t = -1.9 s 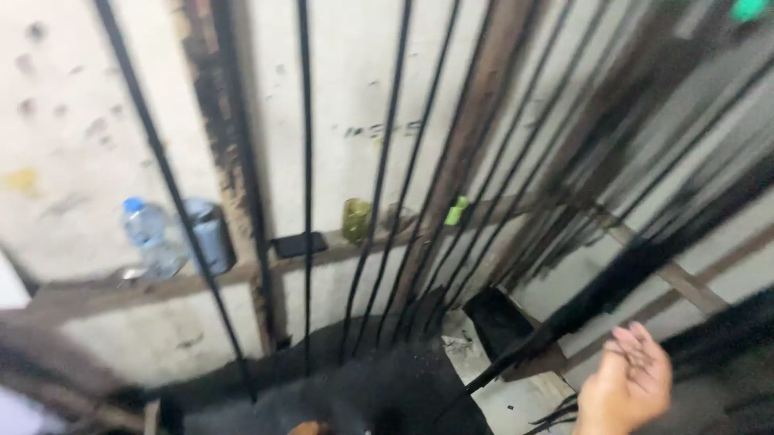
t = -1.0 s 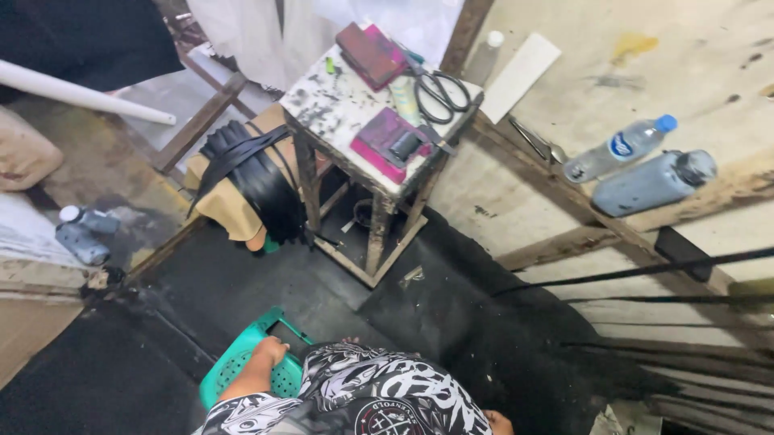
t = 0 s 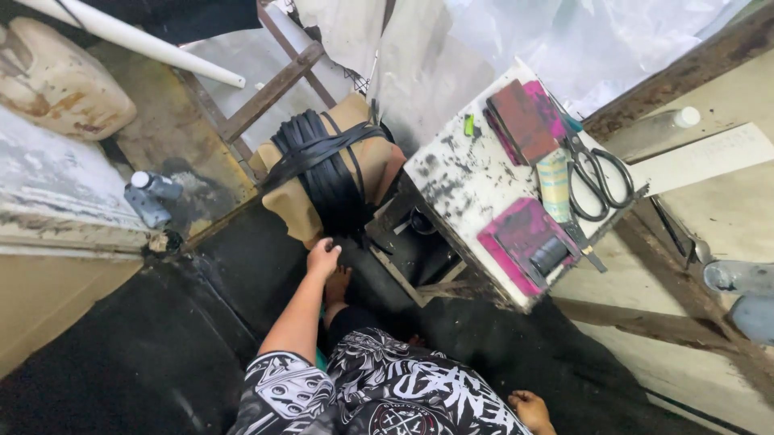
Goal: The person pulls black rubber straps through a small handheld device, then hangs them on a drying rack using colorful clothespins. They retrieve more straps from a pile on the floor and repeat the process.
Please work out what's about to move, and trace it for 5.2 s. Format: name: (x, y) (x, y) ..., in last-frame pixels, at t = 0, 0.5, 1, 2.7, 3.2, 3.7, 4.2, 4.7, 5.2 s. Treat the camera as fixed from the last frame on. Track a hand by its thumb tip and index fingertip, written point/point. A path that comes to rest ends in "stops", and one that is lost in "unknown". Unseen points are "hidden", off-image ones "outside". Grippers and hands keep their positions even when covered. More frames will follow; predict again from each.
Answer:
long black rubber strap: hidden (336, 143) (349, 149) (431, 217) (525, 298) (490, 207) (533, 168) (529, 166) (487, 126)
left hand: (339, 248)/(332, 241) (320, 171)/(312, 164) (330, 184)/(336, 182) (441, 157)/(453, 152) (508, 290)/(523, 279) (437, 179)/(440, 169) (520, 166)/(524, 157) (507, 147)/(511, 138) (451, 96)/(453, 86)
right hand: (509, 399)/(511, 396) (442, 403)/(447, 404) (380, 294)/(383, 289) (482, 366)/(475, 364) (591, 332)/(614, 311) (606, 293)/(614, 300) (562, 243)/(579, 240) (566, 244)/(573, 245) (557, 242)/(562, 233)

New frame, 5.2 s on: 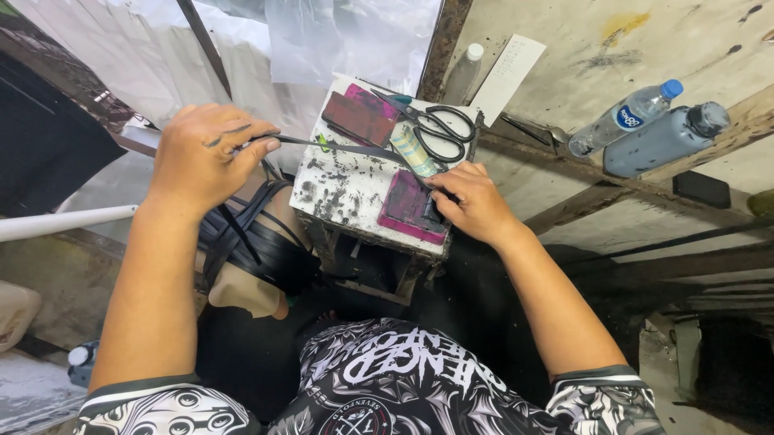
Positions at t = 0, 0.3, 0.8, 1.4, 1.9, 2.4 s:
long black rubber strap: (321, 144) (310, 154) (370, 185) (330, 177) stops
left hand: (275, 138)/(272, 131) (262, 144)/(258, 136) (372, 192)/(374, 171) (419, 195)/(421, 189) stops
right hand: (432, 195)/(430, 186) (431, 196)/(427, 189) (429, 199)/(431, 199) (439, 202)/(448, 209) (477, 211)/(483, 218) (532, 233)/(537, 239)

